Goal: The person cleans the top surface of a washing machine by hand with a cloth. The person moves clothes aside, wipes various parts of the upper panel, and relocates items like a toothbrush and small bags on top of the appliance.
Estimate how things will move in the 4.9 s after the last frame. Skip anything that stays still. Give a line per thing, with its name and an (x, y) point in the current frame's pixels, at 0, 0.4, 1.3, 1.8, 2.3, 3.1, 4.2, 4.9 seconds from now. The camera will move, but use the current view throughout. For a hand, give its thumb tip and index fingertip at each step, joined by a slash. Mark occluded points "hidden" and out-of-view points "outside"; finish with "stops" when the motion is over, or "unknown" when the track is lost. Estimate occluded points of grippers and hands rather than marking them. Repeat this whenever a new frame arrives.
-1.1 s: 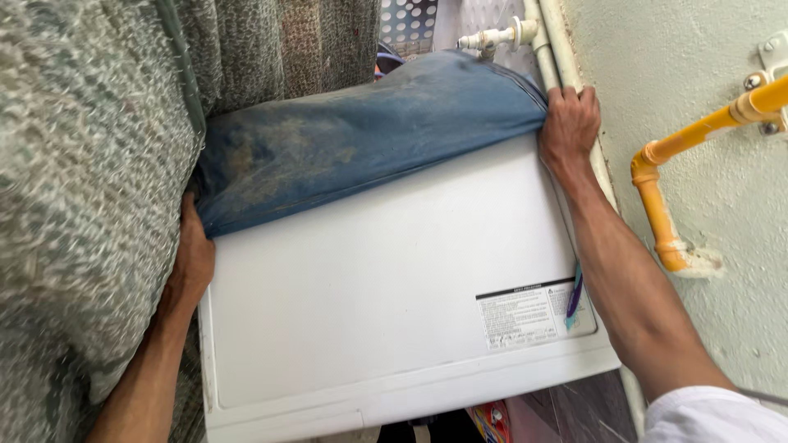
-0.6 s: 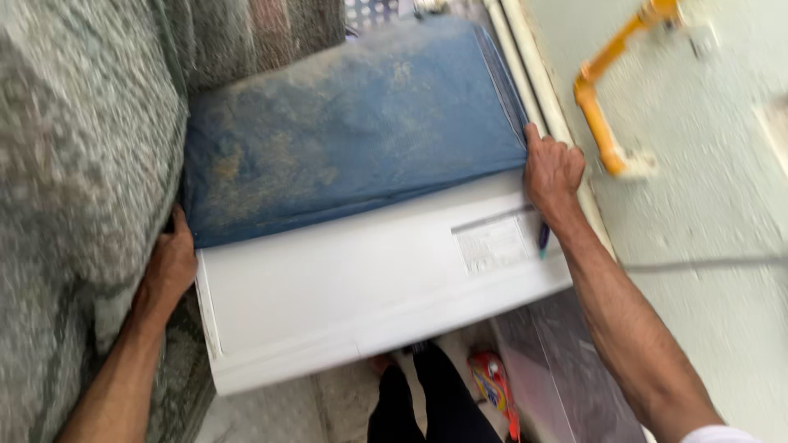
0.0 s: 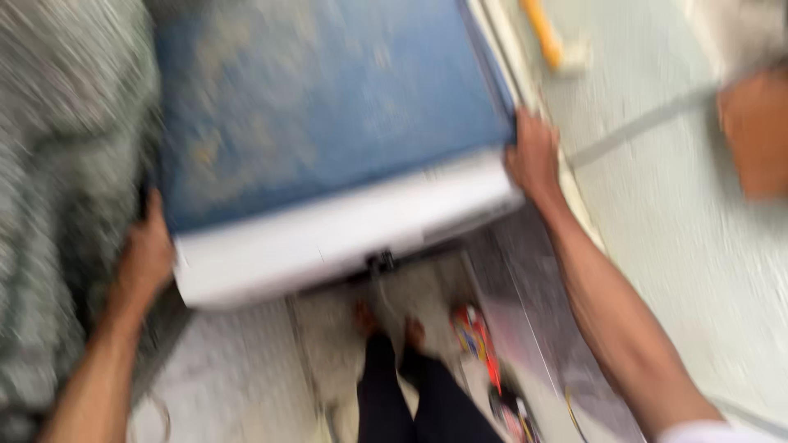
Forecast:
blue washing machine cover: (332, 98) (326, 144) (324, 137) (315, 143) (319, 149) (336, 194) (377, 207) (377, 207)
purple and teal toothbrush: (518, 146) (538, 144) (523, 209) (509, 144) (514, 174) hidden hidden outside
left hand: (166, 243)/(150, 194) (162, 281)/(150, 237) (164, 287)/(138, 257) (164, 288)/(133, 260) (171, 313)/(147, 274) (228, 323)/(201, 289) (312, 304)/(285, 274) (383, 284)/(361, 245)
right hand: (518, 147)/(515, 113) (523, 166)/(513, 139) (525, 161)/(534, 127) (496, 150)/(505, 140) (512, 187)/(522, 185) (542, 190)/(533, 183) outside outside

